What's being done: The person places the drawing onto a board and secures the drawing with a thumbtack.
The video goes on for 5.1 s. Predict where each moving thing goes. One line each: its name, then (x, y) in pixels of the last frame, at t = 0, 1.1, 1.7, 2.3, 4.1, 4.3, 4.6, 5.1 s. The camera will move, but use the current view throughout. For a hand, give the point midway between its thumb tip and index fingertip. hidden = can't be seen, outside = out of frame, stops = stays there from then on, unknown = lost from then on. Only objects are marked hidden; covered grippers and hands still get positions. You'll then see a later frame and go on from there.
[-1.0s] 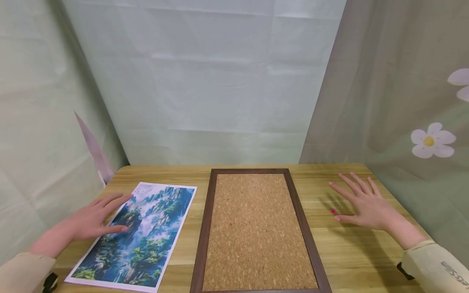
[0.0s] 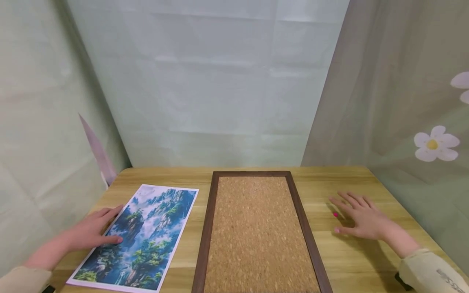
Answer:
landscape drawing on paper: (141, 232) (141, 232) (141, 232) (142, 232) hidden (148, 209) (149, 209) (152, 210)
left hand: (113, 223) (108, 225) (107, 226) (103, 226) unknown
right hand: (324, 214) (325, 220) (326, 223) (326, 224) (326, 226) (320, 231) (305, 233) (278, 233)

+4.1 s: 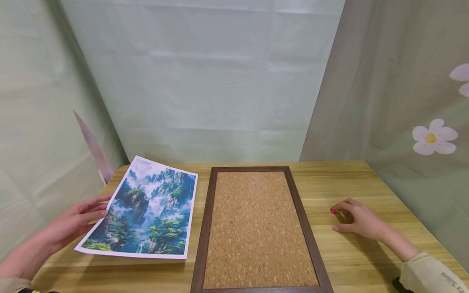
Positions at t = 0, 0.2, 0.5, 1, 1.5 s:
right hand: (324, 220) (318, 226) (304, 227) (277, 228) unknown

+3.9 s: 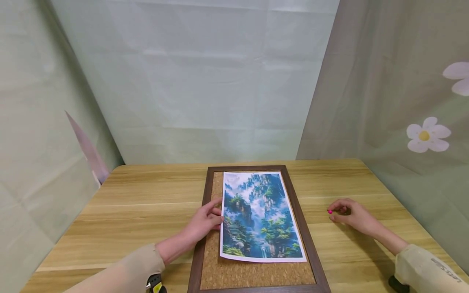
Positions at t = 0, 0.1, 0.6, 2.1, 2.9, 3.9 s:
pink thumbtack: (331, 212) (331, 212) (329, 209) (318, 202) (287, 177) hidden
right hand: (322, 214) (321, 214) (321, 212) (312, 202) (280, 180) unknown

